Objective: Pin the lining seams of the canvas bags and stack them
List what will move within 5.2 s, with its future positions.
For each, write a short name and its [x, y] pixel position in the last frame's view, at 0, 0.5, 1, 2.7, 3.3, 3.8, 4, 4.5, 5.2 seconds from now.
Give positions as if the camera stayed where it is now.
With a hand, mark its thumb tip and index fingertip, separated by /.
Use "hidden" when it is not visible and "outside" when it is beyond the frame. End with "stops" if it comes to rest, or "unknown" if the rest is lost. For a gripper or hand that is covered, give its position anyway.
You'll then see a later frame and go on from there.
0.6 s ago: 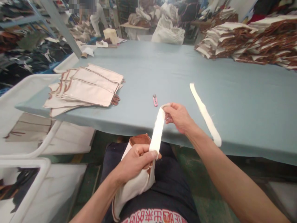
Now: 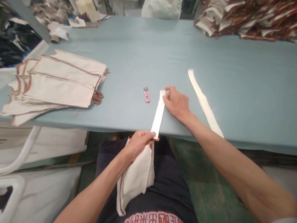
cream canvas bag with brown lining: [137, 175] [140, 163] [140, 164] [112, 157] [88, 177] outside outside [98, 219] [96, 213]
white fabric strip: [159, 115] [159, 109] [160, 109] [255, 11] [198, 62] [145, 183] [154, 190] [130, 211] [123, 199]
white fabric strip: [159, 115] [159, 109] [160, 109] [143, 109] [138, 115] stops
left hand: [159, 133]/[158, 142] [158, 127]/[151, 141] [159, 130]/[156, 139] [124, 117]/[122, 122] [130, 159]/[127, 170] [130, 217]/[156, 159] [120, 208]/[150, 178] outside [139, 213]/outside
right hand: [165, 97]/[166, 90] [159, 131]/[156, 131] [160, 130]/[157, 130] outside outside/[205, 52] [178, 186]/[179, 186] [177, 185]/[176, 189] outside/[132, 222] [115, 220]/outside

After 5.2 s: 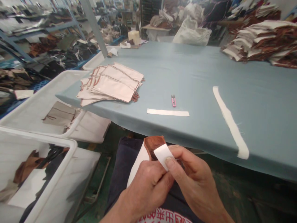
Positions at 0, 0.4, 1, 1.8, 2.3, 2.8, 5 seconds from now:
cream canvas bag with brown lining: [142, 164] [140, 164] [135, 160] [140, 177] [130, 185] [151, 177] [148, 206]
white fabric strip: [164, 156] [163, 157] [167, 171] [165, 158] [140, 146] [156, 129] [152, 151]
left hand: [175, 169]/[176, 186] [172, 169]/[169, 186] [162, 164]/[160, 156] [138, 145]/[145, 156] [115, 141]/[124, 159] [124, 130]/[137, 156] unknown
right hand: [166, 159]/[162, 167] [163, 158]/[159, 166] [158, 153]/[165, 173] [161, 149]/[159, 157] [141, 143]/[142, 148] [156, 124]/[162, 135] [149, 149]/[152, 154]

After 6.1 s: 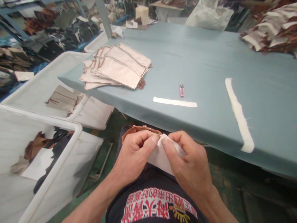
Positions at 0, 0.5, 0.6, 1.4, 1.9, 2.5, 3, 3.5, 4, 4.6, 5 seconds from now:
cream canvas bag with brown lining: [158, 156] [157, 163] [158, 164] [160, 163] [158, 165] [151, 159] [160, 188] [157, 190] [154, 187] [155, 184] [155, 185]
white fabric strip: [169, 143] [166, 145] [167, 146] [171, 146] [165, 151] [168, 159] [171, 169] [171, 188] [167, 185] [166, 175] [163, 178]
left hand: [158, 136]/[160, 149] [154, 138]/[153, 152] [155, 139]/[154, 153] [162, 144]/[161, 147] [157, 150]/[162, 152] [154, 145]/[157, 148] [154, 150]/[159, 156] [143, 153]/[152, 158] [155, 155]/[155, 163] [155, 150]/[151, 160] [158, 153]/[152, 162]
right hand: [165, 140]/[167, 150] [161, 143]/[166, 153] [162, 143]/[166, 152] [164, 140]/[168, 150] [164, 145]/[168, 155] [160, 134]/[162, 146] [170, 151]/[165, 132] [161, 153]/[173, 161] [163, 153]/[169, 159] [168, 143]/[170, 156] [170, 140]/[165, 143]

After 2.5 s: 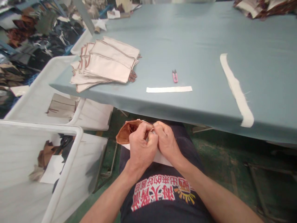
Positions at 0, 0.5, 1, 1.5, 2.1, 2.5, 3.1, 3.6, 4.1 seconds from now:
cream canvas bag with brown lining: [148, 147] [153, 170] [151, 172] [148, 171] [150, 168] [149, 169] [153, 171] [155, 173] [153, 175]
white fabric strip: [161, 144] [161, 152] [164, 169] [161, 167] [159, 159] [156, 161] [160, 162] stops
left hand: [150, 134]/[153, 137] [145, 137]/[150, 142] [136, 142]/[144, 145] [148, 142]/[149, 150] [148, 138]/[144, 148] [149, 140]/[145, 149] [147, 141]/[150, 148] [154, 144]/[145, 151] [153, 144]/[147, 153]
right hand: [155, 123]/[159, 134] [159, 135]/[152, 118] [152, 139]/[165, 144] [155, 139]/[161, 143] [159, 128]/[164, 141] [160, 125]/[156, 129] [160, 131]/[163, 140] [166, 132]/[165, 137] [163, 140]/[159, 141]

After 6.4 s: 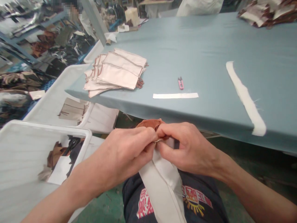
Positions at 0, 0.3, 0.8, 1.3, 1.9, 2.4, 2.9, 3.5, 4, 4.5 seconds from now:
cream canvas bag with brown lining: [161, 177] [162, 177] [164, 179] [162, 175] [163, 179] [161, 178] [163, 180] [171, 179] [171, 179] [160, 166]
white fabric strip: [166, 170] [166, 170] [167, 173] [167, 170] [175, 177] [174, 178] [172, 181] [178, 187] [181, 188] hidden
left hand: [147, 144]/[150, 151] [148, 152]/[157, 150] [145, 151]/[161, 150] [146, 150]/[159, 150] [152, 152]/[156, 149] [156, 153]/[149, 158] [170, 157]/[157, 163] [171, 151]/[151, 164] [168, 151]/[157, 164] [184, 216]/[149, 220]
right hand: [163, 144]/[163, 148] [164, 147]/[165, 151] [162, 137]/[172, 150] [160, 138]/[171, 152] [169, 143]/[174, 156] [170, 148]/[172, 156] [174, 150]/[174, 163] [168, 149]/[178, 158] [162, 154]/[180, 154] outside/[183, 166]

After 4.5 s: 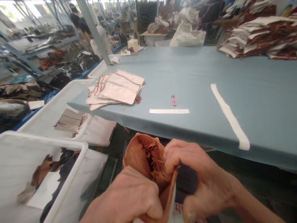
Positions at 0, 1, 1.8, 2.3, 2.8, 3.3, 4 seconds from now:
cream canvas bag with brown lining: [151, 177] [155, 187] [156, 185] [156, 185] [156, 186] [157, 186] [154, 187]
left hand: [166, 217]/outside [147, 158]/[147, 161] [147, 155]/[150, 162] [147, 158]/[152, 161] [148, 157]/[151, 165] [144, 155]/[147, 162] [143, 161]/[148, 170]
right hand: outside/[172, 178] [164, 164]/[170, 169] [163, 157]/[165, 164] [160, 157]/[163, 164] [162, 159]/[162, 165] [160, 158]/[163, 164] [157, 164]/[164, 171]

